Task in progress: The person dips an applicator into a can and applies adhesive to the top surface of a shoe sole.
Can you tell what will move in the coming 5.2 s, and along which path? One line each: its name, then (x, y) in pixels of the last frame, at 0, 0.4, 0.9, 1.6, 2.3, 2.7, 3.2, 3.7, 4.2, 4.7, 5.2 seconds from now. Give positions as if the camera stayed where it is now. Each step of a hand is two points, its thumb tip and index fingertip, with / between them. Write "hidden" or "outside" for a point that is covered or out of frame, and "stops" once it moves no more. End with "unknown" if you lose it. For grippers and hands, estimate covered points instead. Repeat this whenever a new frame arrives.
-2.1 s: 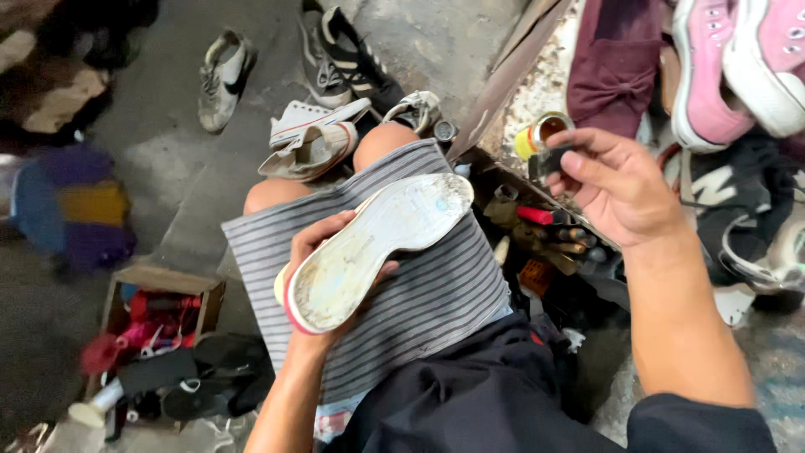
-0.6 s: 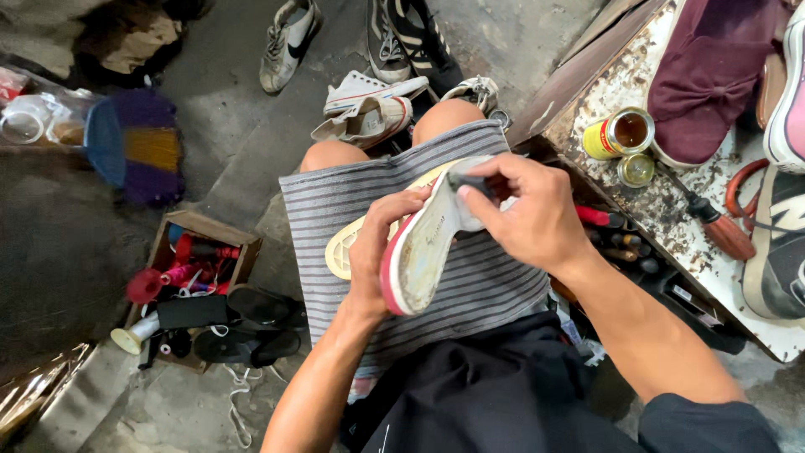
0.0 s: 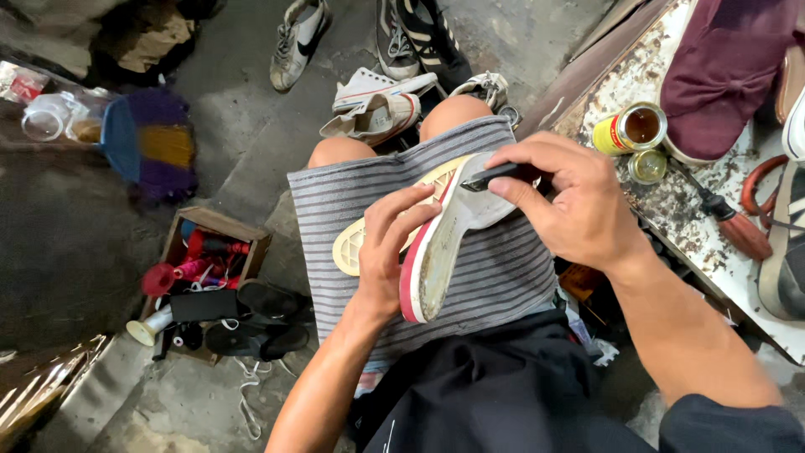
white shoe sole with red trim: (448, 226) (452, 239) (447, 230) (445, 227) (452, 211) (452, 212) (444, 212) (442, 212) (446, 213) stops
small black glue applicator: (491, 176) (476, 186) (476, 187) (463, 207) (661, 123) (661, 122) (671, 147) (482, 208) (496, 196) (482, 202) (690, 112)
left hand: (443, 241)/(435, 206) (453, 243)/(442, 215) (442, 238)/(435, 205) (445, 241)/(429, 203) (461, 246)/(416, 196) (464, 252)/(418, 192) (460, 252)/(409, 193) (468, 240)/(422, 190) (459, 238)/(422, 191) (442, 229)/(427, 194) (463, 252)/(413, 194)
right hand: (488, 176)/(485, 158) (484, 178)/(465, 175) (477, 192)/(471, 175) (464, 215)/(462, 188) (665, 127)/(671, 113) (656, 126)/(664, 108) (671, 150)/(683, 133) (487, 210)/(488, 189) (498, 197)/(502, 182) (478, 207)/(490, 199) (697, 118)/(696, 100)

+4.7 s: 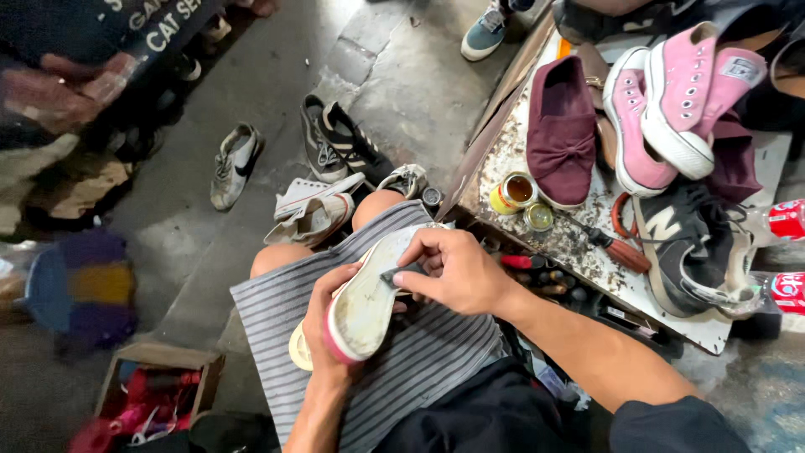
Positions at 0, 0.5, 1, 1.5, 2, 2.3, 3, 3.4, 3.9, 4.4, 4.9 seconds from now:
small black glue applicator: (400, 273) (530, 178) (522, 189) (543, 195) (523, 207) (451, 242) (428, 267) (434, 264) (401, 273) (404, 269) (421, 236)
left hand: (372, 304)/(354, 277) (396, 320)/(341, 278) (396, 326)/(341, 278) (400, 319)/(347, 273) (397, 314)/(343, 277) (397, 303)/(340, 276) (393, 305)/(341, 280) (397, 304)/(343, 279) (392, 310)/(340, 278) (391, 297)/(345, 278) (392, 297)/(346, 277)
right hand: (397, 278)/(405, 269) (535, 181)/(531, 169) (519, 194)/(523, 185) (544, 191)/(553, 182) (532, 204)/(529, 186) (451, 251)/(452, 227) (424, 272)/(425, 267) (431, 268)/(429, 263) (400, 277)/(401, 267) (403, 271)/(396, 257) (420, 239)/(419, 228)

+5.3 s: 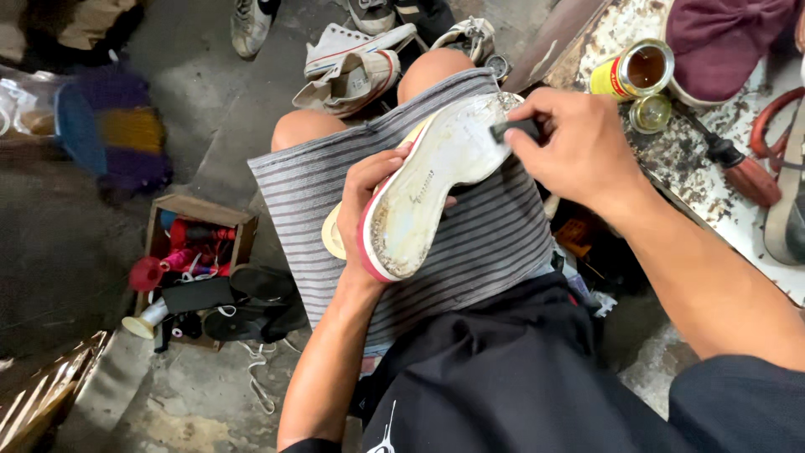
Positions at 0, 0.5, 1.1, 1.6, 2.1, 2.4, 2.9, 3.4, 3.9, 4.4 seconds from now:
white shoe sole with red trim: (429, 176) (433, 179) (429, 180) (431, 188) (432, 186) (434, 183) (432, 188) (434, 191) stops
small black glue applicator: (513, 128) (502, 176) (708, 49) (653, 61) (678, 78) (656, 96) (536, 132) (522, 161) (503, 182) (700, 60)
left hand: (452, 204)/(395, 165) (457, 199)/(397, 165) (450, 210)/(387, 170) (448, 219)/(388, 179) (451, 215)/(389, 176) (452, 209)/(393, 174) (447, 201)/(396, 179) stops
right hand: (516, 132)/(513, 123) (495, 179)/(490, 164) (707, 55)/(732, 31) (651, 67)/(654, 47) (692, 66)/(708, 49) (678, 88)/(675, 63) (533, 140)/(533, 120) (507, 160)/(504, 152) (505, 187)/(497, 171) (702, 65)/(714, 30)

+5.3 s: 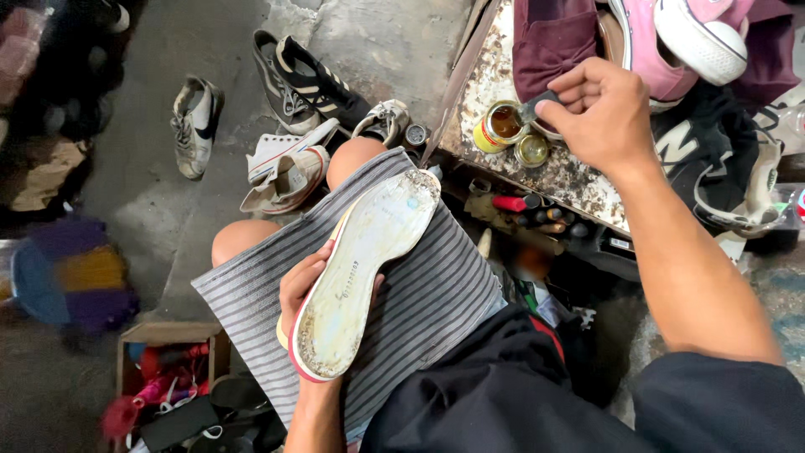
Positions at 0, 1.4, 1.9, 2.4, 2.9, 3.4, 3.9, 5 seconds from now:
white shoe sole with red trim: (357, 263) (352, 271) (346, 273) stops
small black glue applicator: (538, 106) (404, 186) (402, 185) (360, 213) (383, 214) (387, 190) stops
left hand: (379, 280)/(318, 267) (370, 274)/(319, 268) (366, 273)/(317, 264) (368, 276)/(320, 266) stops
right hand: (538, 104)/(554, 94) (407, 189)/(400, 176) (399, 192)/(396, 177) (365, 219)/(355, 202) (384, 220)/(376, 201) (385, 195)/(377, 186) (393, 195)/(387, 182) (384, 187)/(377, 180)

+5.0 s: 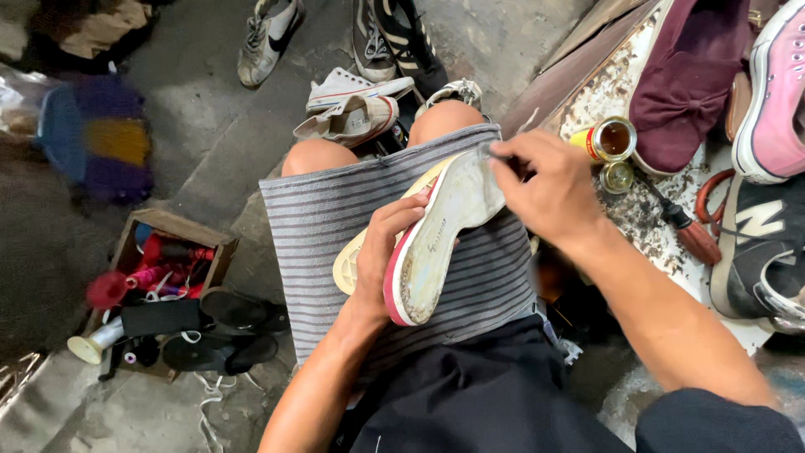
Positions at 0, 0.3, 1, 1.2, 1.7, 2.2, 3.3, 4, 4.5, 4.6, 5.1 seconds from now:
white shoe sole with red trim: (439, 229) (442, 226) (458, 224) (457, 221) (453, 220) (458, 227) (465, 245) (459, 231) (449, 226) (447, 224) (440, 220)
small black glue applicator: (503, 159) (507, 145) (661, 136) (640, 134) (664, 129) (635, 162) (526, 171) (508, 204) (531, 160) (505, 185) (547, 164)
left hand: (452, 240)/(420, 210) (455, 235)/(420, 209) (467, 250)/(429, 213) (466, 253)/(431, 209) (459, 247)/(425, 209) (460, 261)/(431, 223) (444, 284)/(457, 264) (441, 259)/(437, 233) (435, 255)/(418, 224) (450, 263)/(418, 221) (447, 251)/(407, 208)
right hand: (494, 157)/(493, 148) (501, 149)/(504, 133) (658, 139)/(669, 124) (634, 136)/(638, 123) (672, 129)/(681, 118) (649, 172)/(643, 150) (525, 174)/(539, 166) (509, 203)/(495, 199) (529, 165)/(527, 155) (506, 210)/(500, 210) (575, 165)/(552, 169)

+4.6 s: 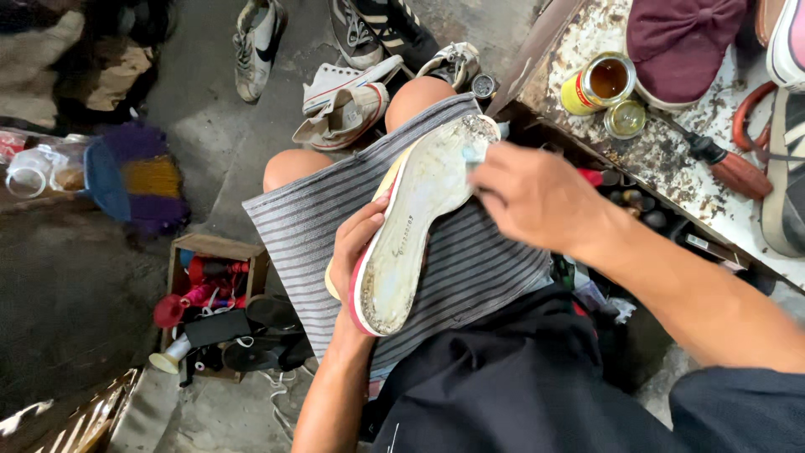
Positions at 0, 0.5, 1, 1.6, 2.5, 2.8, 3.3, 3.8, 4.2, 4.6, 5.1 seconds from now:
white shoe sole with red trim: (411, 218) (404, 214) (401, 210) (395, 210) (402, 202) (396, 208) stops
small black glue applicator: (477, 161) (522, 128) (658, 45) (628, 72) (580, 101) (486, 136) (483, 132) (510, 131) (509, 156) (513, 150) (500, 140)
left hand: (423, 255)/(378, 221) (420, 244)/(364, 210) (417, 231)/(361, 201) (414, 227)/(361, 184) (421, 228)/(365, 187) (415, 230)/(361, 195) (414, 229)/(362, 192) (415, 231)/(360, 195) (417, 231)/(362, 194) (417, 236)/(359, 196) (416, 229)/(363, 198)
right hand: (482, 188)/(476, 188) (552, 123)/(529, 132) (661, 51)/(660, 26) (627, 75)/(634, 67) (578, 121)/(578, 97) (499, 127)/(480, 132) (510, 130)/(484, 133) (532, 118)/(501, 126) (526, 151)/(507, 153) (533, 151)/(514, 155) (519, 149)/(502, 151)

